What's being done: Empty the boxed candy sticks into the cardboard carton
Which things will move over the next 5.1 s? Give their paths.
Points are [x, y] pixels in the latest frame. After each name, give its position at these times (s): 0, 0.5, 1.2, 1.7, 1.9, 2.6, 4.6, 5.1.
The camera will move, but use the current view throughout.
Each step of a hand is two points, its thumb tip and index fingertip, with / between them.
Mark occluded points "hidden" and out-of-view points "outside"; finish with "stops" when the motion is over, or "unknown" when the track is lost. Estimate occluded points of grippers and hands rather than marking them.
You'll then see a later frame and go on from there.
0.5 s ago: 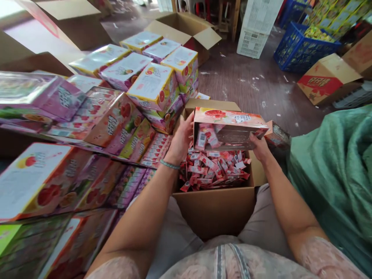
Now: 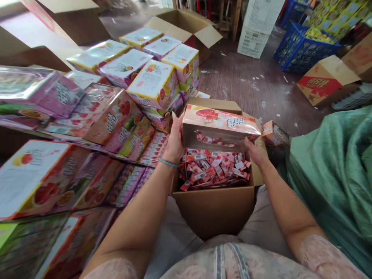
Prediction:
pink strawberry candy box: [221, 129] [268, 110] [276, 121] [283, 130] stops
purple passion fruit candy box: hidden hidden [134, 190] [141, 185] [147, 182] [149, 179] [207, 177] [236, 145]
left hand: [174, 110]/[193, 107] [180, 112]/[197, 123] [65, 149]/[81, 147] [149, 187]/[139, 192] [159, 190]/[138, 190] [157, 185]/[137, 191] unknown
right hand: [242, 138]/[239, 128] [274, 120]/[292, 121] unknown

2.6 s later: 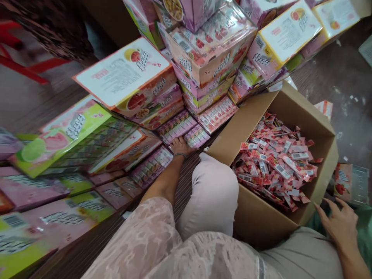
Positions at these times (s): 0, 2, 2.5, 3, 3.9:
purple passion fruit candy box: [196, 137] [314, 212] [345, 190] [313, 168] [307, 167]
right hand: [317, 205]/[321, 200] [335, 230]/[340, 214] [368, 178]/[343, 170] [366, 179]/[342, 175] outside

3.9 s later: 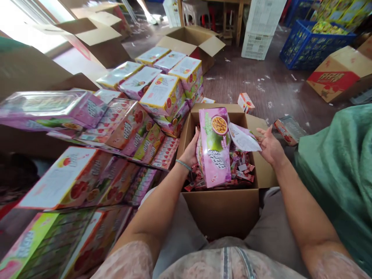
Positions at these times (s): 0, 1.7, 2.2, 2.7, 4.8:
purple passion fruit candy box: [215, 147] [226, 133] [230, 127] [227, 129] [287, 127]
left hand: [199, 128]/[212, 133] [168, 121]/[189, 115] [174, 120]/[196, 119] [162, 119]/[186, 116] [196, 140]/[191, 141]
right hand: [267, 127]/[257, 131] [241, 133]/[241, 122] unknown

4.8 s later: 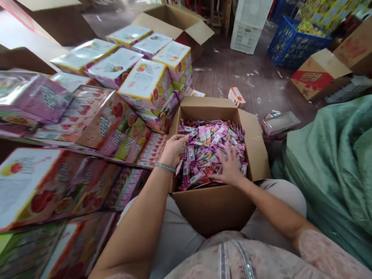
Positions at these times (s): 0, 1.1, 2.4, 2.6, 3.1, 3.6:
pink strawberry candy box: [152, 150] [152, 150] [152, 154] [153, 153] [123, 198] [208, 158]
left hand: [192, 137]/[187, 138] [153, 141]/[159, 143] [159, 170]/[138, 165] [160, 168]/[141, 161] [120, 207]/[118, 203] [194, 169]/[189, 146]
right hand: [213, 169]/[221, 147] [205, 144]/[206, 134] [219, 169]/[218, 163] [219, 168]/[217, 162] [216, 170]/[211, 166] [215, 163]/[207, 156]

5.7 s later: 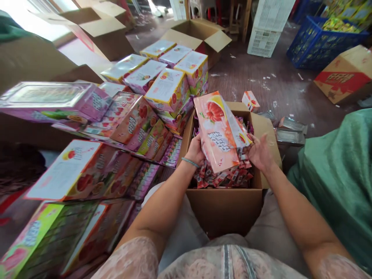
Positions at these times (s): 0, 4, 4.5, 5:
pink strawberry candy box: [216, 132] [292, 132] stops
purple passion fruit candy box: [172, 151] [167, 162] [187, 163] [226, 165]
right hand: [260, 135]/[245, 136] [245, 138]/[250, 140] [240, 143]/[240, 146] [231, 163]/[224, 160]

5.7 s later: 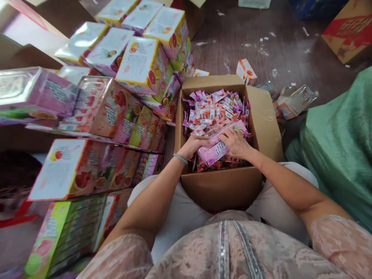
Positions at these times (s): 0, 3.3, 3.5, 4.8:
purple passion fruit candy box: [221, 144] [214, 114] [220, 107] [207, 114]
left hand: [213, 144]/[212, 141] [168, 101]/[187, 101] [161, 98]/[189, 95] [180, 113]/[181, 106]
right hand: [225, 147]/[220, 140] [238, 117]/[255, 83] [243, 114]/[255, 87] [227, 125]/[231, 113]

